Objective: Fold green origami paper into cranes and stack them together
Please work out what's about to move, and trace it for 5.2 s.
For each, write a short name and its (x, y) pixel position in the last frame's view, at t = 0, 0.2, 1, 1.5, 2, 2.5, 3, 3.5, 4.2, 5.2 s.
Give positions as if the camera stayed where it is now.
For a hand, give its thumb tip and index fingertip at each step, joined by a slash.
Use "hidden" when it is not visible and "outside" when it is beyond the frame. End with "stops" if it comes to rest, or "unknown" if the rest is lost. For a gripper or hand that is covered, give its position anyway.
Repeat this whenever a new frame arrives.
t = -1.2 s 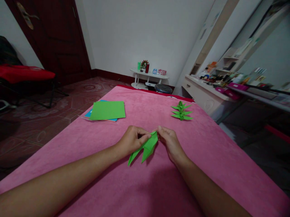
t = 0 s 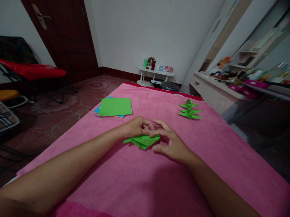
green partly folded origami paper: (144, 141) (147, 139) (153, 138) (157, 137) (154, 137) (154, 138) (154, 138) (153, 139) (151, 139) (161, 128)
left hand: (154, 135)/(153, 134) (155, 134)/(153, 129) (155, 134)/(156, 129) (153, 142)/(153, 142) (151, 142)/(152, 143) (151, 144)/(152, 142) (150, 142)/(150, 144) (148, 140)/(150, 142) (146, 140)/(147, 140) (159, 124)/(158, 123)
right hand: (153, 146)/(151, 138) (157, 134)/(157, 130) (159, 133)/(159, 134) (160, 133)/(160, 132) (158, 143)/(157, 143) (158, 145)/(156, 143) (155, 142)/(155, 145) (156, 142)/(156, 143) (155, 143)/(156, 142) (159, 133)/(158, 132)

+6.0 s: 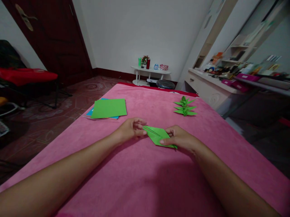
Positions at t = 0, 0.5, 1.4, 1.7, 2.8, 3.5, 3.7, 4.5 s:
green partly folded origami paper: (158, 136) (158, 139) (155, 140) (155, 140) (154, 140) (155, 140) (158, 140) (153, 131)
left hand: (149, 133)/(147, 127) (151, 140)/(152, 136) (151, 138)/(149, 139) (151, 138)/(149, 140) (144, 133)/(148, 135) (146, 137)/(149, 133) (149, 135)/(149, 121) (157, 135)/(155, 142)
right hand: (160, 144)/(162, 143) (163, 145)/(165, 137) (159, 141)/(159, 143) (161, 142)/(160, 144) (161, 142)/(159, 143) (159, 142)/(161, 132) (158, 141)/(164, 142) (158, 128)/(157, 134)

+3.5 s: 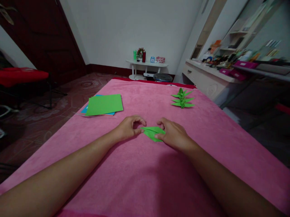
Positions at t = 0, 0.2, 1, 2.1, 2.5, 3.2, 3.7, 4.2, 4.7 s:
green partly folded origami paper: (153, 133) (155, 133) (150, 124) (141, 116) (141, 116) (140, 114) (141, 115) (144, 117) (149, 123)
left hand: (144, 131)/(146, 127) (146, 129)/(145, 115) (154, 129)/(152, 135) (145, 120)/(144, 121) (145, 120)/(143, 121) (146, 118)/(145, 118) (147, 118)/(145, 118) (148, 120)/(148, 122) (152, 124)/(151, 129)
right hand: (157, 136)/(159, 126) (156, 135)/(162, 135) (155, 121)/(154, 128) (151, 127)/(150, 128) (151, 127)/(152, 128) (147, 128)/(151, 128) (149, 126)/(149, 132) (147, 128)/(148, 135) (154, 123)/(156, 129)

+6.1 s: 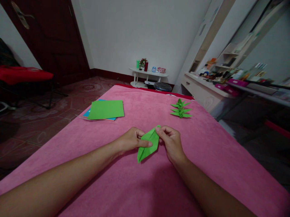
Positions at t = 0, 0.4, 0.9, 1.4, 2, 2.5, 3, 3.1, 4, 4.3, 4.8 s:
green partly folded origami paper: (150, 143) (150, 148) (150, 149) (149, 146) (155, 136) (154, 138) (157, 136) (157, 136) (149, 137) (150, 137) (153, 136)
left hand: (155, 146)/(152, 147) (154, 149)/(152, 150) (153, 149)/(151, 152) (154, 149)/(151, 150) (152, 141)/(150, 141) (151, 146)/(155, 136) (152, 156)/(157, 148) (151, 157)/(156, 149) (138, 154)/(143, 137) (134, 149)/(137, 138) (145, 134)/(154, 126)
right hand: (156, 129)/(158, 136) (148, 137)/(151, 135) (150, 135)/(153, 140) (166, 121)/(158, 139) (161, 125)/(162, 129) (158, 132)/(159, 134) (135, 151)/(143, 130) (132, 155)/(144, 130) (147, 157)/(156, 134) (158, 150)/(159, 134) (161, 143)/(158, 134)

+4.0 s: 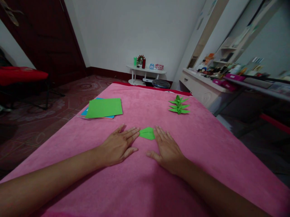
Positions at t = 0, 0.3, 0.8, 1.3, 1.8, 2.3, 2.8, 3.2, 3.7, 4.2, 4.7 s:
green partly folded origami paper: (148, 133) (149, 133) (151, 132) (152, 124) (151, 127) (152, 129) (151, 132) (150, 136) (151, 140) (149, 139) (153, 125)
left hand: (137, 150)/(142, 134) (133, 145)/(136, 134) (144, 131)/(152, 122) (147, 123)/(145, 127) (144, 123)/(143, 124) (150, 127)/(147, 122) (150, 129)/(147, 126) (150, 132)/(149, 131) (150, 134)/(150, 135) (150, 130)/(149, 123) (151, 124)/(153, 127)
right hand: (146, 153)/(154, 130) (157, 145)/(158, 130) (160, 138)/(157, 130) (159, 125)/(156, 122) (158, 125)/(157, 126) (156, 127)/(155, 129) (154, 130)/(154, 133) (155, 131)/(155, 130) (155, 132)/(155, 134) (151, 133)/(152, 134) (158, 126)/(158, 129)

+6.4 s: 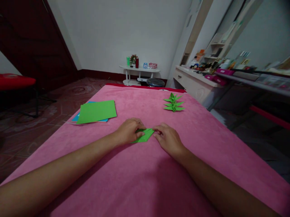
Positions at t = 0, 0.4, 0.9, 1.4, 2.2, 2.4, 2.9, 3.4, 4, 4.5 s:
left hand: (145, 134)/(149, 131) (149, 131)/(149, 130) (150, 132)/(147, 132) (150, 131)/(147, 133) (143, 132)/(146, 131) (143, 136)/(146, 132) (142, 136)/(147, 133) (142, 135)/(147, 133) (142, 143)/(144, 138) (138, 133)/(143, 133)
right hand: (156, 133)/(153, 131) (157, 137)/(155, 137) (156, 136)/(155, 136) (158, 137)/(154, 131) (158, 138)/(153, 133) (159, 138)/(153, 132) (159, 138)/(153, 132) (157, 138)/(148, 130) (158, 138)/(149, 131) (156, 130)/(152, 129)

